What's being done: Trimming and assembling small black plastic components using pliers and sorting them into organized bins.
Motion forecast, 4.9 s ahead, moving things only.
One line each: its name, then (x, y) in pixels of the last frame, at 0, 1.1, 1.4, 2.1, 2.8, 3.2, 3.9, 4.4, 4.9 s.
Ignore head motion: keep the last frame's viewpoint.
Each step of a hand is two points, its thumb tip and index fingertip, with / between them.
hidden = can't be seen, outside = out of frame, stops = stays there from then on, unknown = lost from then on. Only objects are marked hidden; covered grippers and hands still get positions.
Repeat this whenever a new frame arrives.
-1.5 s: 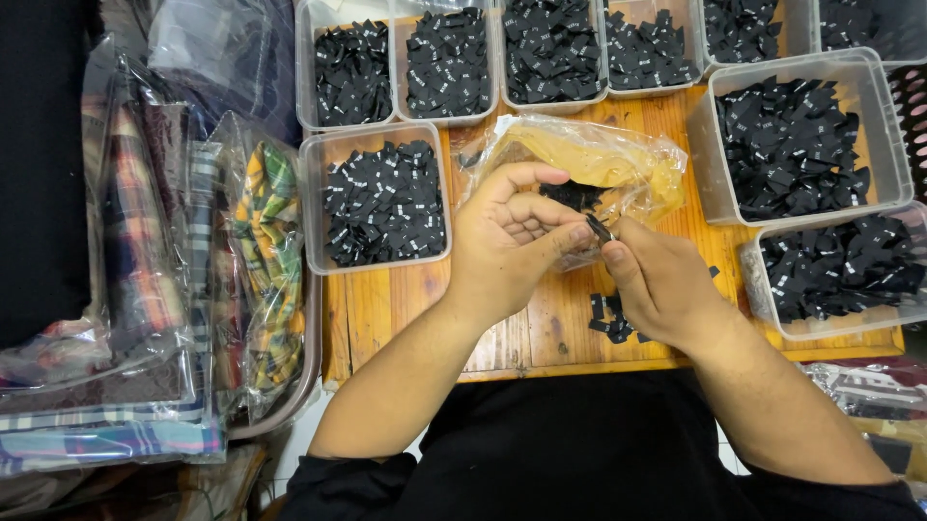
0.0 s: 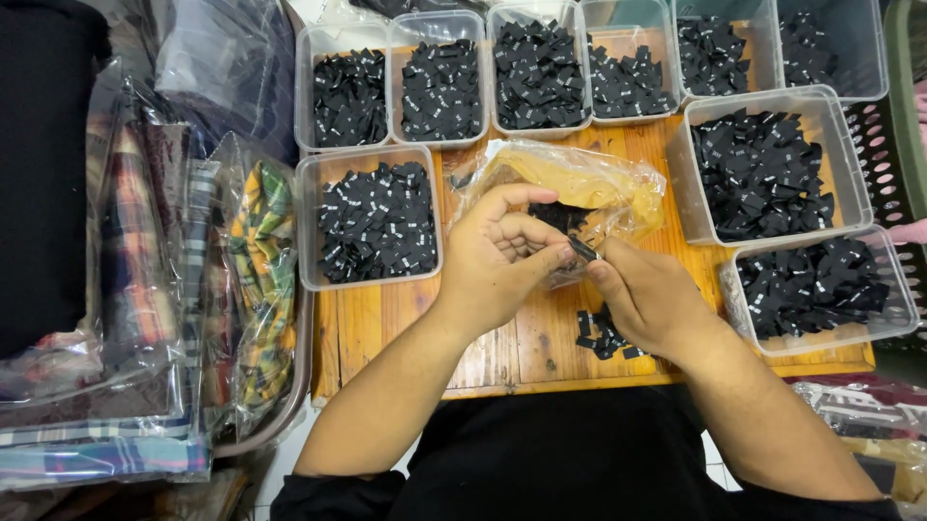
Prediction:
pink-handled thread snips: (589, 255) (628, 226) (633, 225) (633, 223) (616, 226) (618, 229) (624, 222) (603, 239) (589, 252)
small black label strip: (577, 247) (569, 227) (564, 225) (573, 210) (569, 224) (583, 241) (573, 230) (567, 221) (568, 238)
left hand: (569, 247)/(553, 191) (548, 223)/(553, 199) (541, 222)/(548, 201) (553, 235)/(562, 198) (571, 236)/(577, 194) (573, 243)/(582, 226) (568, 231)/(563, 215) (556, 221)/(564, 212) (559, 234)/(567, 232)
right hand: (596, 266)/(604, 281) (633, 233)/(617, 249) (638, 233)/(621, 247) (587, 239)/(582, 225) (577, 250)/(580, 252) (593, 240)/(584, 238) (582, 233)/(580, 223) (620, 239)/(576, 243) (596, 257)/(589, 273)

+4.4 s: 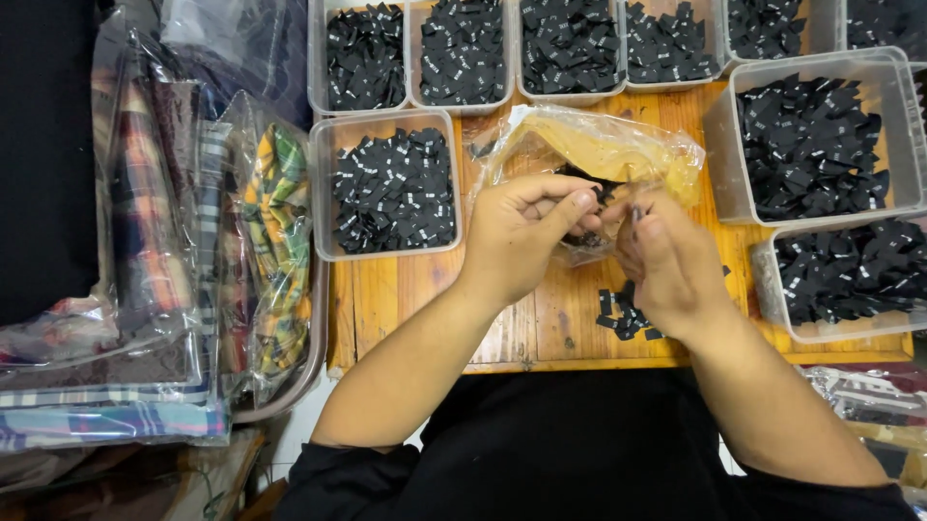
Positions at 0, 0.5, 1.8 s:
pink-handled thread snips: (636, 214) (618, 228) (614, 229)
small black label strip: (598, 194) (601, 212) (596, 218)
left hand: (587, 194)/(596, 184) (591, 207)/(600, 206) (581, 212)/(594, 220)
right hand: (656, 215)/(605, 218) (626, 233)/(616, 250) (627, 234)/(619, 253)

